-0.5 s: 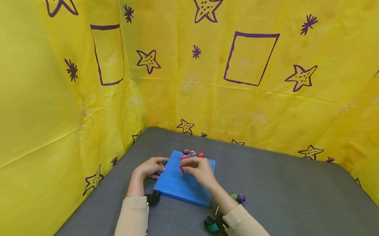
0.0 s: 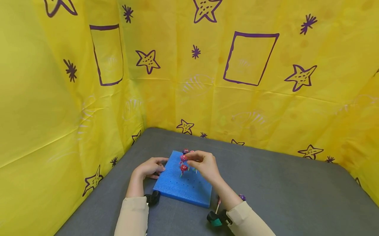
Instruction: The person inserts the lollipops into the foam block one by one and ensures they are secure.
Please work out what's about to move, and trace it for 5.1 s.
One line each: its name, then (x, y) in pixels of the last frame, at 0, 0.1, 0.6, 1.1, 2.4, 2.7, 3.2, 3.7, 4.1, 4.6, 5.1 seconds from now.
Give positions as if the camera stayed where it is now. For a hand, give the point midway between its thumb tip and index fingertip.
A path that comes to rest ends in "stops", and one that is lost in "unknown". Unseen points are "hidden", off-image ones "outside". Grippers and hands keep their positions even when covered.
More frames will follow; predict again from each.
purple lollipop: (242, 197) (242, 197) (242, 197) (242, 197) (242, 197) (242, 197) (241, 199) (243, 199) (244, 194) (241, 183) (235, 174)
right hand: (184, 160) (187, 158) (206, 153) (227, 164) (238, 197) (238, 200) (238, 201) (240, 199) (241, 195) (239, 184) (233, 175)

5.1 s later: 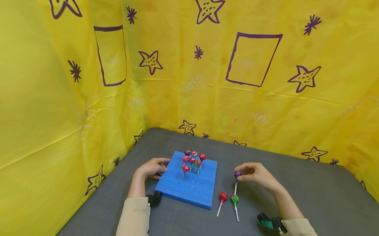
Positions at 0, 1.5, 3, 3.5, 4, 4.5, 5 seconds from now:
purple lollipop: (237, 176) (217, 164) (198, 168) (197, 168) (196, 169) (194, 171) (193, 171)
right hand: (235, 176) (214, 164) (195, 167) (194, 168) (191, 170) stops

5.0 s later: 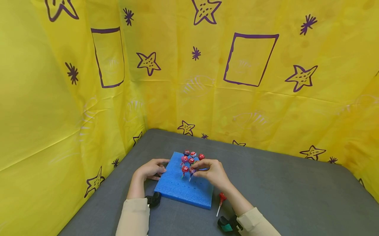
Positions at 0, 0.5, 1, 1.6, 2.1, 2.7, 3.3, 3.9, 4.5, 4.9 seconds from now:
green lollipop: (233, 200) (233, 200) (233, 200) (233, 200) (233, 200) (233, 200) (233, 200) (234, 199) (233, 199) (232, 192)
right hand: (190, 172) (190, 173) (196, 169) (211, 170) (223, 176) (227, 186) (229, 194) (229, 199) (230, 199) (230, 193)

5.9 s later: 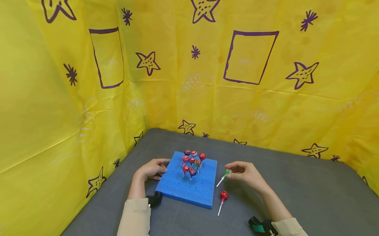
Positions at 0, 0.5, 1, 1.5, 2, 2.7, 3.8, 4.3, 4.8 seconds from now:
green lollipop: (227, 172) (223, 165) (211, 166) (205, 167) (203, 169) (201, 171) (200, 173) stops
right hand: (225, 173) (220, 163) (208, 165) (201, 167) (199, 170) (198, 170) (196, 174) stops

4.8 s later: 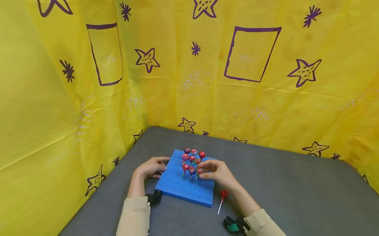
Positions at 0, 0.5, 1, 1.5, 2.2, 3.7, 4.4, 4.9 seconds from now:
right hand: (196, 172) (200, 171) (206, 172) (215, 176) (220, 188) (221, 196) (220, 194) (220, 190)

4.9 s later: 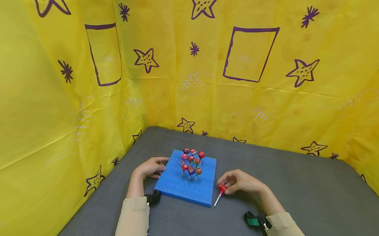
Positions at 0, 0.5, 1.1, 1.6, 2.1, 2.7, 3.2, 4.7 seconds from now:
red lollipop: (222, 190) (220, 180) (219, 169) (214, 168) (212, 168) (208, 169) (205, 171) hidden
right hand: (220, 190) (219, 181) (217, 170) (212, 168) (208, 169) (204, 169) (201, 172) unknown

